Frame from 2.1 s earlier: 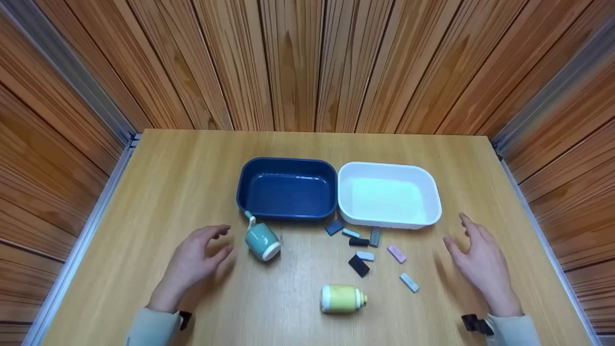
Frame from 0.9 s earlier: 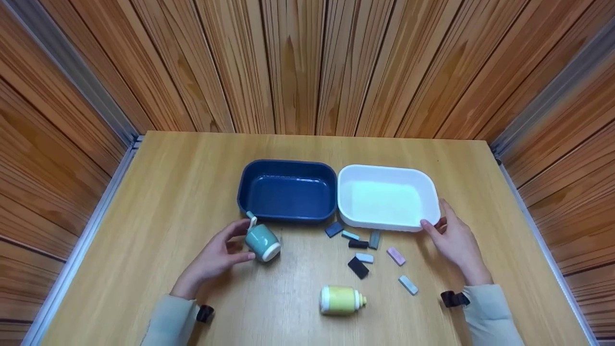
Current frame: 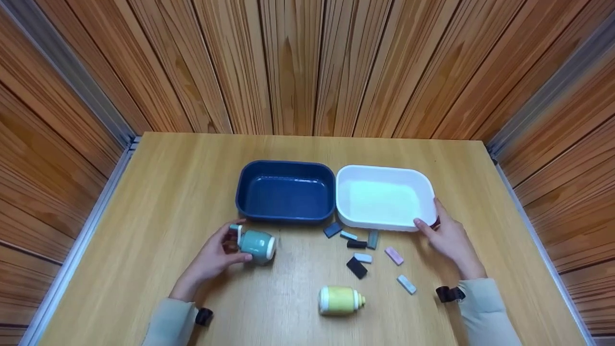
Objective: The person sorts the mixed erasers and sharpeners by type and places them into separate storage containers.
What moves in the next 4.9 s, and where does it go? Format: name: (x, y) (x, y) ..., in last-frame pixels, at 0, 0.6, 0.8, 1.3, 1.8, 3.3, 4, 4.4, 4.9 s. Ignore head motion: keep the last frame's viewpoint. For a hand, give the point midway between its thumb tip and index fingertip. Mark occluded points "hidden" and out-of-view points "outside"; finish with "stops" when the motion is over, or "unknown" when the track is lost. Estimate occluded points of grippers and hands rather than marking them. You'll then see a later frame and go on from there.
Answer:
teal crank pencil sharpener: (256, 245) (256, 245) (256, 245) (257, 245) (256, 245) (253, 220) (259, 202) (268, 192) (282, 184)
left hand: (253, 237) (255, 241) (256, 241) (256, 241) (257, 243) (251, 215) (259, 196) (268, 184) (280, 175)

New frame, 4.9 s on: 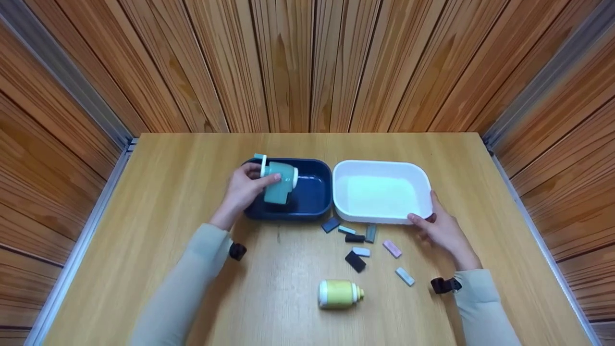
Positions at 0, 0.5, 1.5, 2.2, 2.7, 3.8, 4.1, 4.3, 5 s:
teal crank pencil sharpener: (279, 181) (292, 183) (301, 197) stops
left hand: (276, 171) (289, 173) (299, 192) (290, 186) (289, 184) (298, 223) (306, 242) (310, 252) (324, 286)

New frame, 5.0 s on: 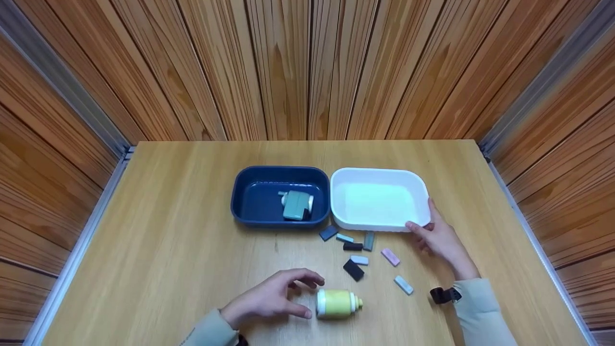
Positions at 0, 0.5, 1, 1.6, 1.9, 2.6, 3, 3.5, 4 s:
yellow crank pencil sharpener: (337, 304) (337, 304) (338, 304) (337, 302) (333, 301) (313, 268) (296, 245) (281, 224) (271, 209)
left hand: (322, 296) (330, 300) (335, 303) (334, 302) (330, 301) (309, 266) (293, 244) (275, 221) (266, 206)

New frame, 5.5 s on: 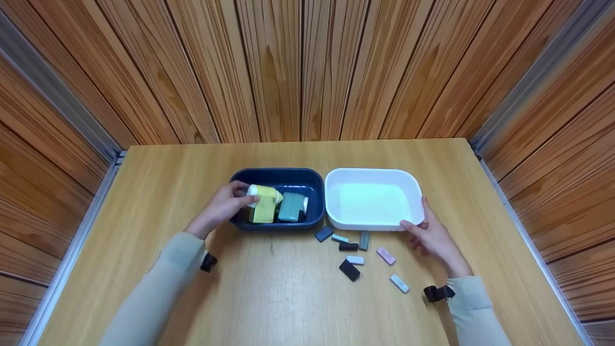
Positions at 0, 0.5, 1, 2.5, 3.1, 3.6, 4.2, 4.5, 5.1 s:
left hand: (258, 192) (264, 193) (262, 200) (259, 193) (246, 195) (230, 199) (232, 204) (236, 206) (241, 202)
right hand: (418, 209) (419, 208) (418, 209) (418, 209) (419, 208) (420, 213) (415, 219) (411, 221) (398, 238)

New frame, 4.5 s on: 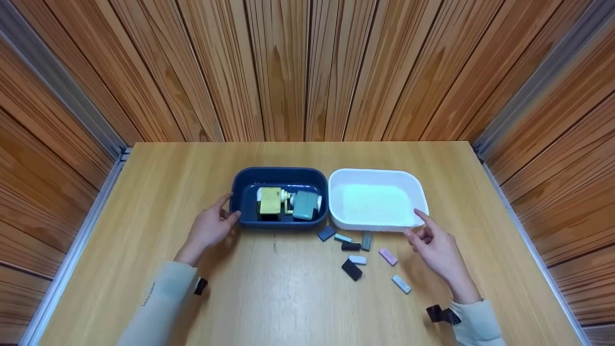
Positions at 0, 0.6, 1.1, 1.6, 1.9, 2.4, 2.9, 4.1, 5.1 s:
right hand: (413, 222) (400, 239) (400, 246) (400, 252) (397, 255) (393, 257) (393, 257) (397, 260) (392, 256)

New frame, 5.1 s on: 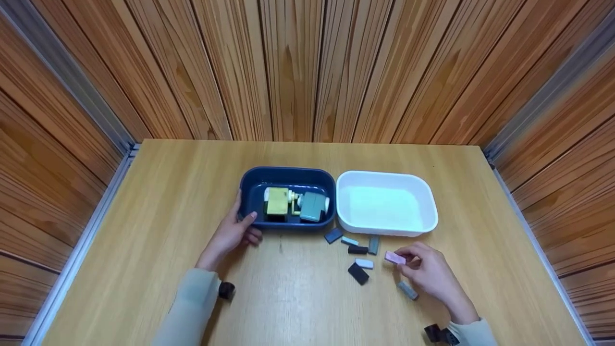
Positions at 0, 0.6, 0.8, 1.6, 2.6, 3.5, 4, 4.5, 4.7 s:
pink eraser: (395, 258) (394, 252) (394, 249) (391, 230) (385, 205) (384, 192) (380, 188) (377, 179) (378, 178)
right hand: (400, 261) (399, 256) (399, 253) (398, 233) (390, 208) (389, 195) (386, 190) (385, 181) (386, 180)

